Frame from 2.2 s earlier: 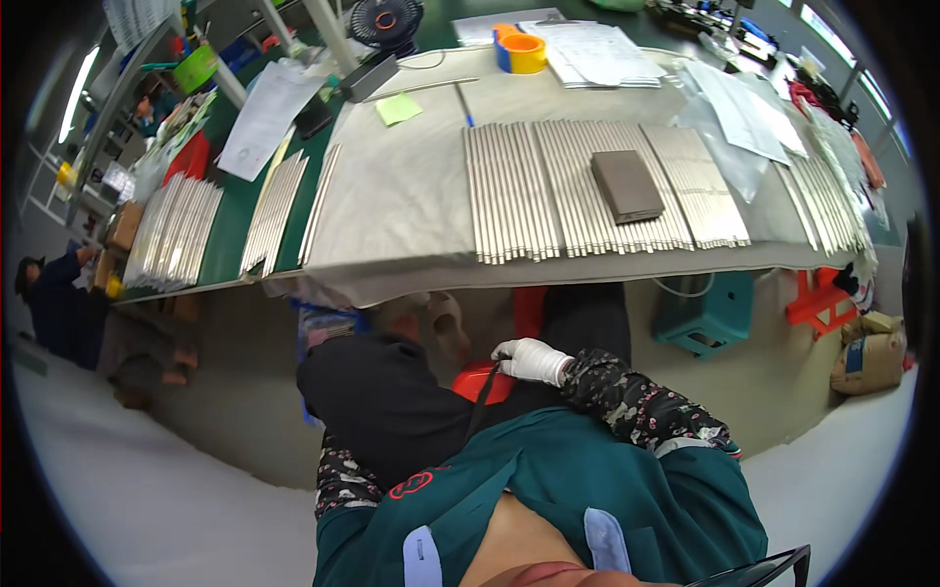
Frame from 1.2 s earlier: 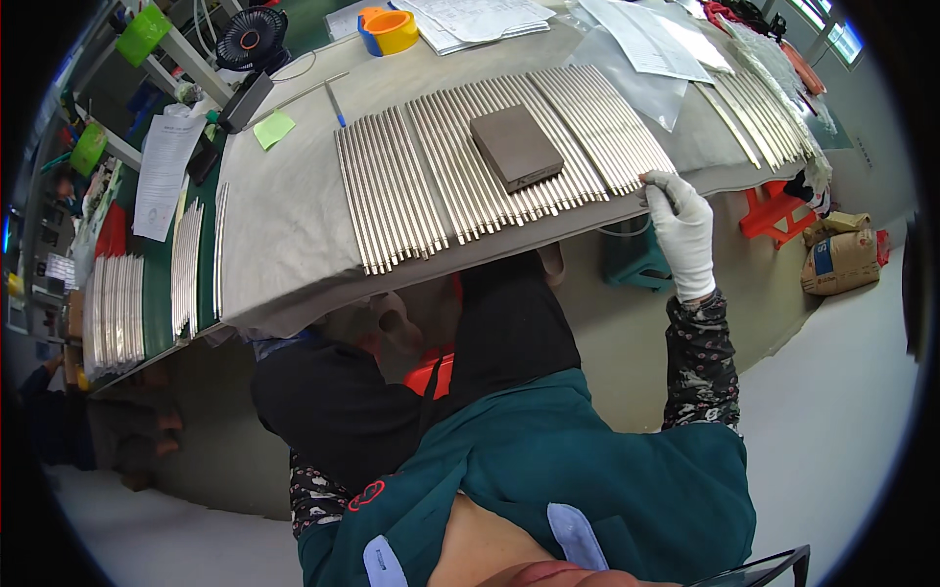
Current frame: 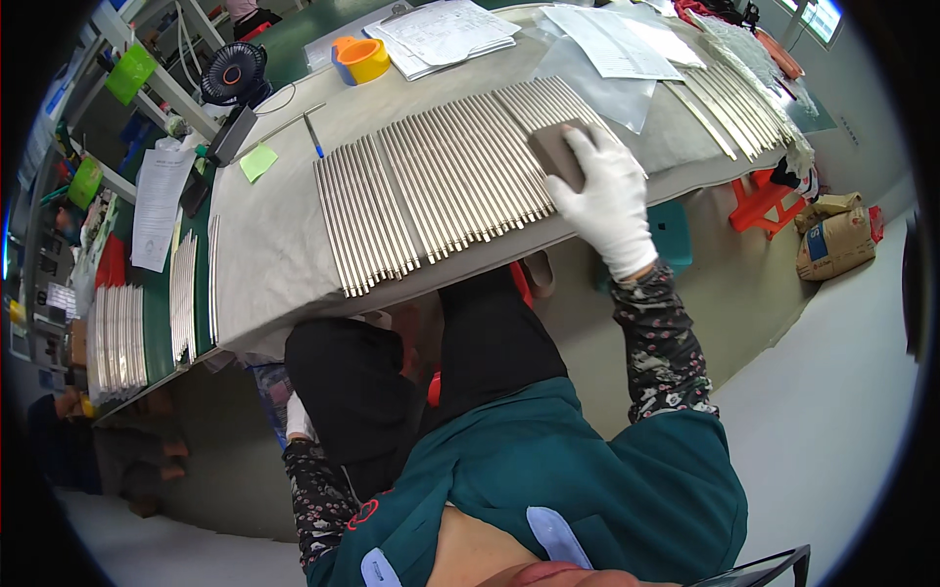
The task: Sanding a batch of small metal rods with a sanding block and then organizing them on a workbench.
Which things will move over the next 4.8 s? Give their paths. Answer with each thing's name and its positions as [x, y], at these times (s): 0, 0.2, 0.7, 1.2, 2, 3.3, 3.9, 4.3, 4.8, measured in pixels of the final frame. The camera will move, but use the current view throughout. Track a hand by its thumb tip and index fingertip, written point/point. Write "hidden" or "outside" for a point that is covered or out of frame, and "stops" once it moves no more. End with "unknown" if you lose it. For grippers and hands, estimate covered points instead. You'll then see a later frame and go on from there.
brown sanding block: [562, 154] [663, 189] [669, 209] [568, 245] [681, 236] [671, 208] [677, 227] [672, 224] [692, 193]
batch of shiny metal rods: [463, 176] [463, 176] [463, 176] [480, 178] [484, 182] [488, 177] stops
left hand: [300, 387]/[301, 382] [246, 360]/[243, 349] [556, 162]/[589, 144] [609, 177]/[618, 161] [601, 162]/[621, 165] [616, 172]/[618, 161] [602, 193]/[607, 182] [627, 185]/[636, 172] [635, 190]/[635, 183]
right hand: [550, 177]/[567, 130] [652, 205]/[677, 168] [658, 232]/[681, 185] [562, 288]/[563, 223] [666, 258]/[685, 214] [661, 231]/[673, 192] [663, 245]/[683, 206] [660, 244]/[678, 204] [688, 217]/[693, 177]

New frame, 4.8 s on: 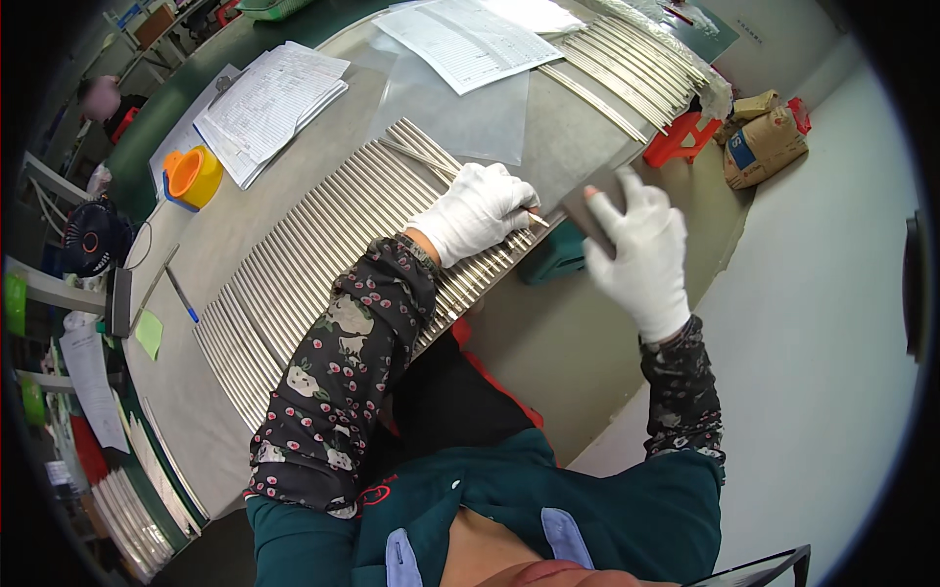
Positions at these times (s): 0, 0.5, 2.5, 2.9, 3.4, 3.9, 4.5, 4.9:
brown sanding block: [598, 211] [573, 232] [548, 280] [600, 239] [588, 251] [579, 241] [563, 252] [555, 277]
left hand: [529, 223]/[527, 211] [533, 222]/[527, 211] [501, 216]/[506, 171] [490, 224]/[498, 177] [467, 227]/[472, 173] [496, 203]/[486, 160] [499, 200]/[488, 157] [453, 206]/[440, 147]
right hand: [598, 241]/[595, 194] [582, 265]/[568, 220] [554, 302]/[546, 252] [578, 281]/[576, 233] [584, 285]/[586, 230] [562, 285]/[561, 236] [551, 293]/[545, 242] [547, 312]/[545, 252]

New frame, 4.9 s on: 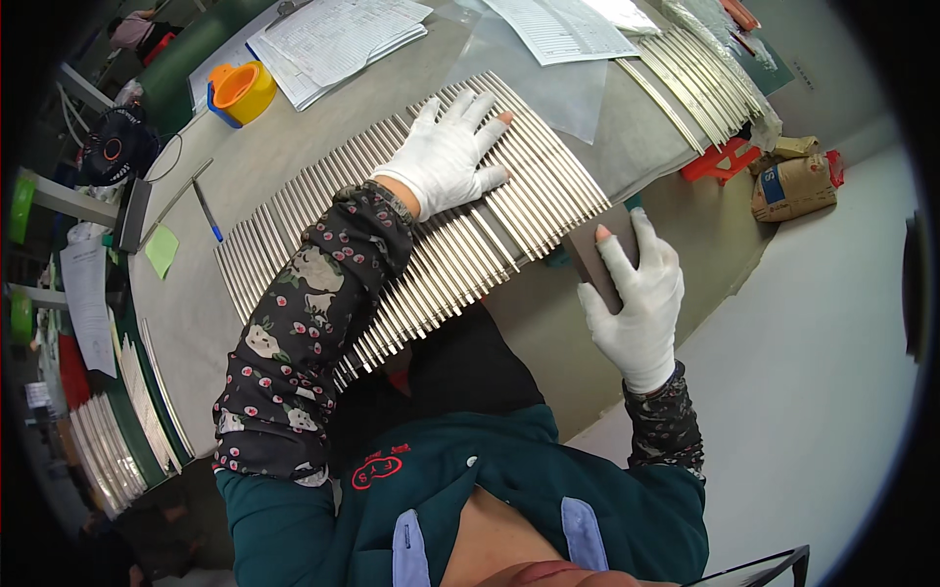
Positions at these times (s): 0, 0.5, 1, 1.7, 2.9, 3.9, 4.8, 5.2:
brown sanding block: [605, 257] [555, 219] [579, 246] [623, 288] [510, 212] [521, 284] [583, 296] [554, 298]
batch of shiny metal rods: [411, 220] [410, 219] [409, 219] [408, 230] [405, 233] [402, 236] [390, 246] [397, 245]
left hand: [514, 168]/[509, 109] [515, 172]/[504, 116] [519, 171]/[506, 116] [481, 197]/[490, 130] [468, 196]/[478, 139] [466, 201]/[471, 143] [343, 283]/[356, 205] [368, 275]/[380, 203]
right hand: [589, 289]/[602, 230] [553, 257]/[553, 200] [577, 276]/[572, 225] [609, 320]/[616, 263] [512, 255]/[510, 201] [519, 315]/[509, 255] [574, 326]/[578, 267] [548, 332]/[551, 272]

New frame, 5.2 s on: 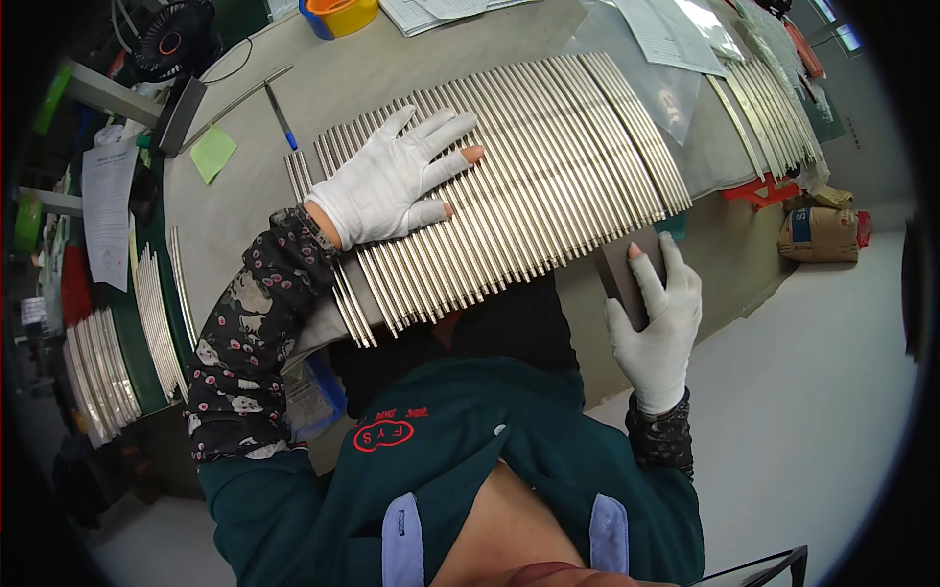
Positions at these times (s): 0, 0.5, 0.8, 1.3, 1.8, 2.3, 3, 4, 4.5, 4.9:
brown sanding block: [630, 274] [584, 260] [588, 264] [627, 294] [598, 280] [571, 248] [606, 285] [609, 205] [646, 61] [665, 186]
left hand: [454, 214]/[481, 145] [484, 220]/[509, 158] [487, 226]/[508, 162] [489, 216]/[510, 150] [482, 215]/[505, 148] [479, 217]/[497, 148] [463, 224]/[485, 150] [494, 233]/[520, 175] [482, 247]/[514, 188] [543, 192]/[574, 132]
right hand: [613, 305]/[636, 250] [570, 286]/[580, 228] [574, 285]/[580, 229] [607, 326]/[627, 270] [580, 319]/[599, 255] [562, 281]/[570, 224] [590, 324]/[606, 262] [596, 246]/[607, 175] [635, 76]/[649, 59] [658, 206]/[674, 163]

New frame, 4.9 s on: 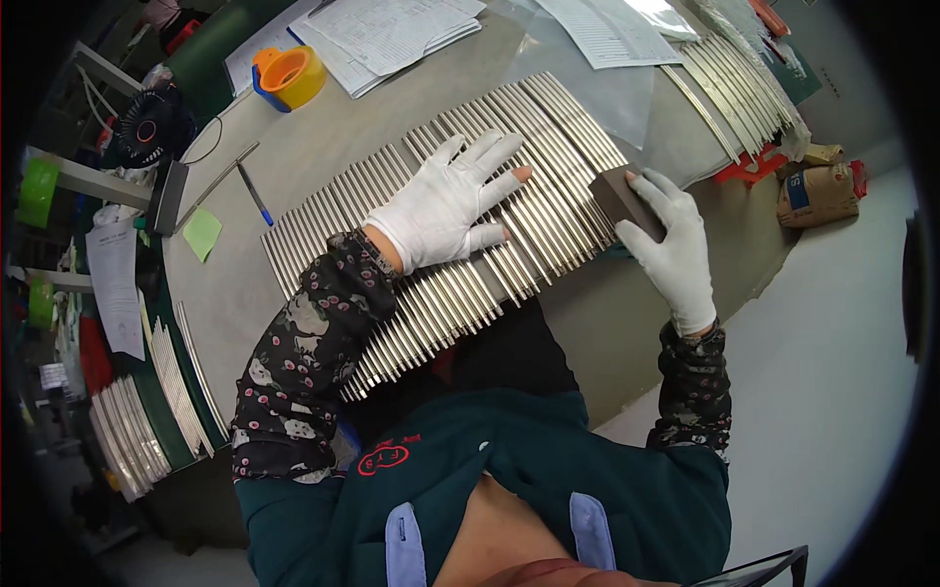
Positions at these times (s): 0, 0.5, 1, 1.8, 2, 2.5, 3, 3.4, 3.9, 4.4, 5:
brown sanding block: [627, 204] [643, 263] [642, 244] [557, 147] [580, 163] [260, 116] [611, 132] [711, 241] [672, 250] [673, 251] [706, 248]
left hand: [505, 236]/[525, 169] [466, 273]/[484, 193] [484, 235]/[498, 171] [491, 230]/[502, 174] [493, 230]/[501, 175] [493, 238]/[480, 207] [508, 231]/[519, 168] [618, 228]/[632, 182] [552, 234]/[577, 162] [563, 188]/[578, 143] [571, 184]/[580, 141]
right hand: [622, 226]/[633, 177] [632, 292]/[648, 237] [635, 269]/[651, 211] [559, 178]/[559, 123] [580, 197]/[580, 143] [284, 141]/[265, 99] [608, 169]/[610, 102] [707, 265]/[719, 214] [660, 277]/[682, 230] [658, 278]/[680, 230] [679, 269]/[699, 232]

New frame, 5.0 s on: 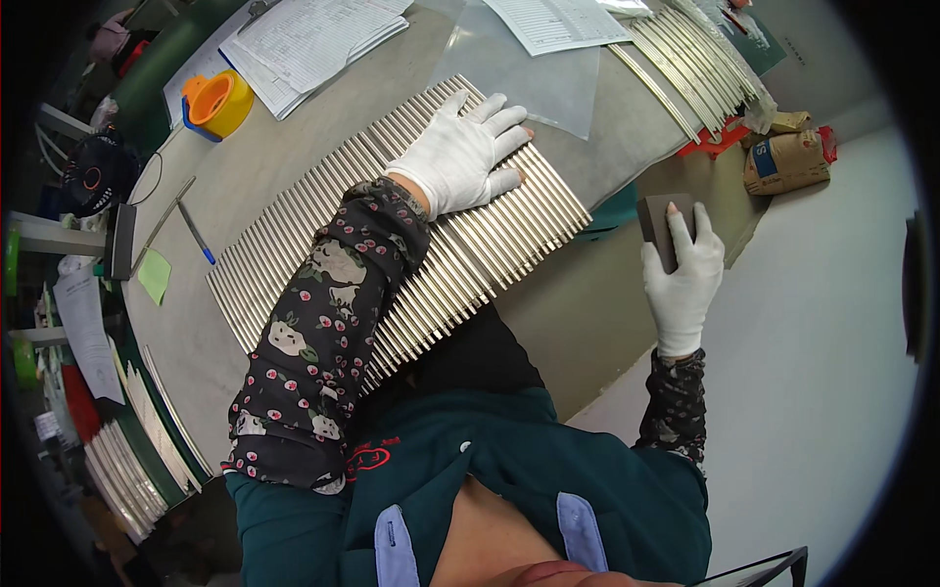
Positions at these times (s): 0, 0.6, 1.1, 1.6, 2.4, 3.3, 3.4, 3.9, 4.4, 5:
brown sanding block: [667, 229] [594, 250] [559, 218] [532, 215] [542, 234] [552, 257] [512, 208] [559, 268] [521, 234] [618, 291]
left hand: [514, 174]/[522, 126] [500, 158]/[494, 93] [486, 155]/[465, 98] stops
right hand: [639, 253]/[658, 213] [584, 284]/[592, 228] [562, 251]/[553, 197] [538, 250]/[528, 199] [541, 268]/[533, 215] [550, 294]/[543, 239] [523, 255]/[517, 201] [558, 305]/[552, 248] [523, 272]/[517, 218] [608, 318]/[621, 269]

